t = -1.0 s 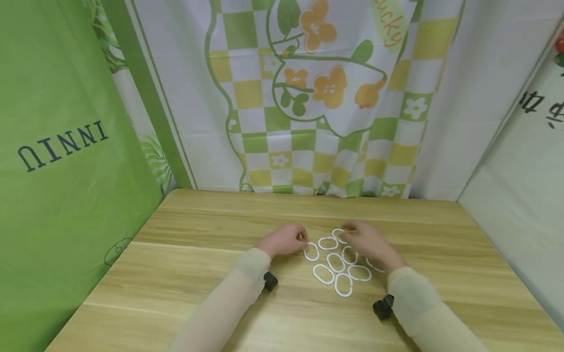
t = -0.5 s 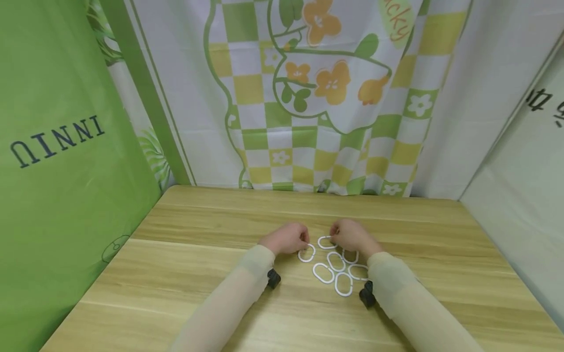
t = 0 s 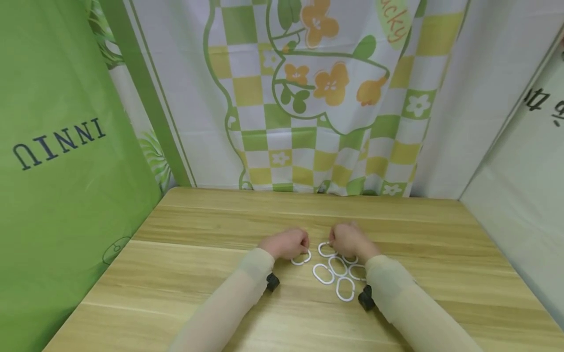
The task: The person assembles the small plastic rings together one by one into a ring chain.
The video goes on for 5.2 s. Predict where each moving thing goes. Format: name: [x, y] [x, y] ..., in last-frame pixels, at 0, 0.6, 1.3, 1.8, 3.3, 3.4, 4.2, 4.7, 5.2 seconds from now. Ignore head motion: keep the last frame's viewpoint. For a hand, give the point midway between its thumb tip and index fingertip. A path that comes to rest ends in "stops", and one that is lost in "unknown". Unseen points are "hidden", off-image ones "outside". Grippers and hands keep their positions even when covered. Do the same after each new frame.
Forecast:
white plastic ring: [301, 257] [300, 241] [309, 239] [310, 240] [311, 230] [312, 230] [312, 232] stops
white plastic ring: [327, 249] [327, 243] [319, 250] [320, 249] [312, 240] [314, 241] [313, 242] stops
white plastic ring: hidden hidden hidden hidden [342, 233] [342, 233] [340, 236] [331, 229] [325, 231]
left hand: [311, 249] [307, 233] [311, 233] [310, 233] [307, 230] [307, 231] [307, 231] [308, 232] [311, 235]
right hand: [334, 242] [334, 237] [326, 241] [326, 240] [346, 220] [345, 222] [341, 228] [335, 220] [330, 223]

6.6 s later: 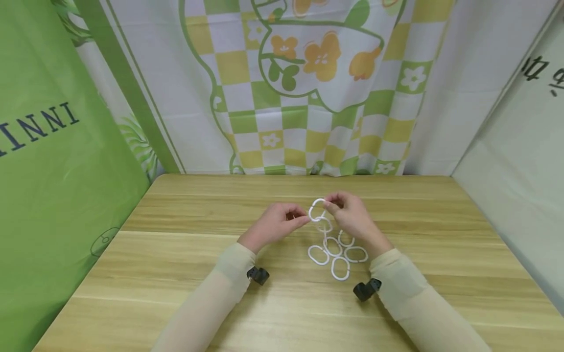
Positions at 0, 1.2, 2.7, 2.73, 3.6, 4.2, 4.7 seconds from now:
white plastic ring: [318, 219] [304, 216] [308, 223] [308, 222] [312, 225] [317, 233] [315, 233]
white plastic ring: [324, 226] [302, 227] [307, 233] [307, 233] [310, 235] hidden hidden
white plastic ring: [317, 209] [309, 206] [313, 212] [313, 213] [317, 216] [323, 223] [322, 224]
white plastic ring: [370, 241] [370, 241] [374, 243] [373, 244] [350, 222] [333, 219] [332, 220]
left hand: [312, 219] [303, 210] [308, 215] [309, 215] [312, 218] [318, 225] [319, 225]
right hand: [327, 203] [356, 212] [369, 234] [369, 235] [354, 214] [339, 210] [338, 211]

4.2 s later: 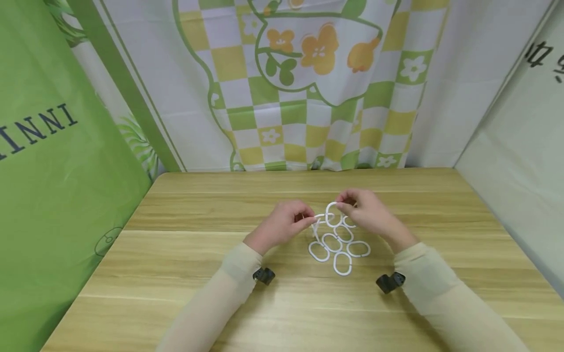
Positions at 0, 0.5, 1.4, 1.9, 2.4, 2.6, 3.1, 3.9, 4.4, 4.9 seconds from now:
white plastic ring: [317, 229] [316, 228] [318, 227] [310, 223] [304, 218] [305, 219] [306, 222] [307, 224] [311, 228] hidden
white plastic ring: hidden hidden [316, 235] [311, 235] [302, 229] [305, 229] [305, 230] [305, 234] stops
white plastic ring: [323, 218] [323, 220] [317, 217] [310, 212] [305, 206] [305, 207] [307, 211] [308, 215] [313, 218] hidden
white plastic ring: [334, 214] [333, 216] [320, 203] [315, 201] [311, 195] [310, 196] [312, 199] [313, 203] [314, 208] [318, 214]
white plastic ring: [343, 234] [343, 234] [343, 234] [343, 234] [343, 234] [343, 234] [342, 232] [341, 228] [334, 217] [328, 211]
left hand: [318, 220] [319, 221] [316, 212] [309, 205] [304, 199] [303, 199] [306, 202] [306, 203] [308, 207] [313, 212]
right hand: [340, 205] [338, 207] [334, 200] [333, 202] [351, 203] [352, 207] [341, 224] [343, 218] [339, 206] [335, 201]

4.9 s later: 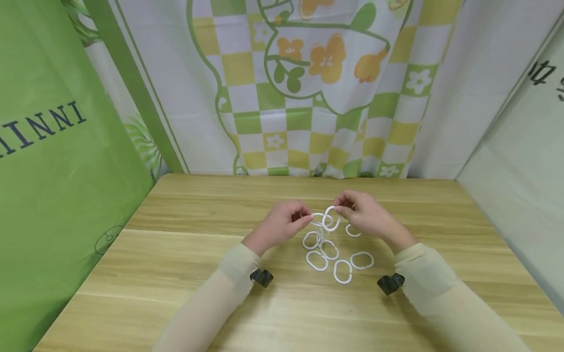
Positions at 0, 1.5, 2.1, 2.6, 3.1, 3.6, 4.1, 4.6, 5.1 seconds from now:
white plastic ring: [321, 220] [311, 221] [307, 217] [307, 221] [311, 224] [313, 227] hidden hidden hidden
white plastic ring: [331, 218] [316, 207] [313, 206] [315, 210] [318, 213] [321, 215] [323, 217] [326, 220] [330, 223]
white plastic ring: [361, 260] [361, 260] [363, 260] [364, 269] [357, 248] [347, 225] [337, 216] [333, 215] [334, 219]
left hand: [316, 218] [310, 211] [307, 209] [309, 213] [312, 215] [315, 217] [318, 220] [320, 223] [323, 225]
right hand: [338, 208] [344, 219] [357, 254] [358, 259] [356, 236] [352, 217] [343, 208] stops

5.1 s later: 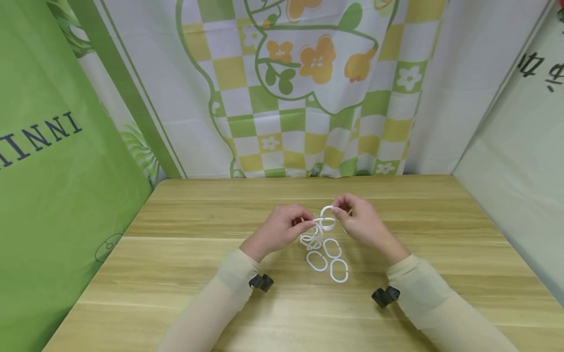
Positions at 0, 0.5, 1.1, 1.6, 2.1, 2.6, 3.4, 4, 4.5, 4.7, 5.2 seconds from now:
white plastic ring: [324, 222] [326, 228] [304, 215] [303, 219] [303, 219] [305, 222] hidden hidden hidden hidden hidden
white plastic ring: [328, 218] [325, 211] [308, 203] [310, 207] [310, 208] [311, 210] [319, 235] hidden hidden hidden hidden
white plastic ring: [316, 261] [316, 261] [316, 261] [316, 261] [323, 274] [328, 275] [327, 238] [324, 230] [319, 224] [319, 221] [317, 219]
left hand: [318, 224] [320, 222] [304, 206] [305, 209] [305, 209] [306, 211] [319, 229] [320, 233] [315, 227] [312, 224] [310, 221]
right hand: [336, 209] [336, 205] [330, 226] [329, 255] [329, 261] [330, 260] [332, 225] [332, 222] [331, 215] [345, 211] [349, 224]

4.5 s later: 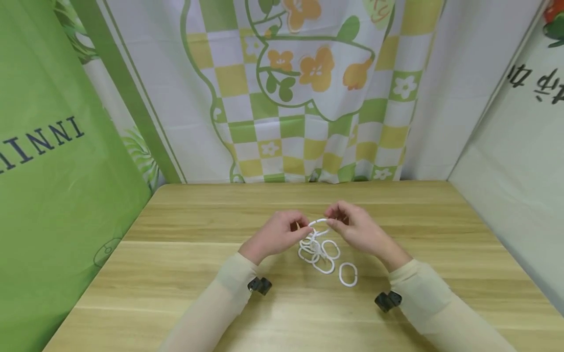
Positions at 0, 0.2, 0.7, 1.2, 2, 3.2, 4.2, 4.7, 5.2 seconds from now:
white plastic ring: [319, 227] [318, 224] [317, 222] [307, 215] [315, 226] [316, 236] hidden hidden hidden
white plastic ring: [330, 249] [330, 249] [330, 249] [332, 253] [344, 258] [332, 242] [321, 232] stops
left hand: [314, 230] [312, 227] [310, 224] [302, 216] [310, 225] [316, 232] stops
right hand: [331, 219] [344, 214] [348, 227] [341, 246] [345, 247] [334, 232] [330, 224] [336, 218] [363, 233]

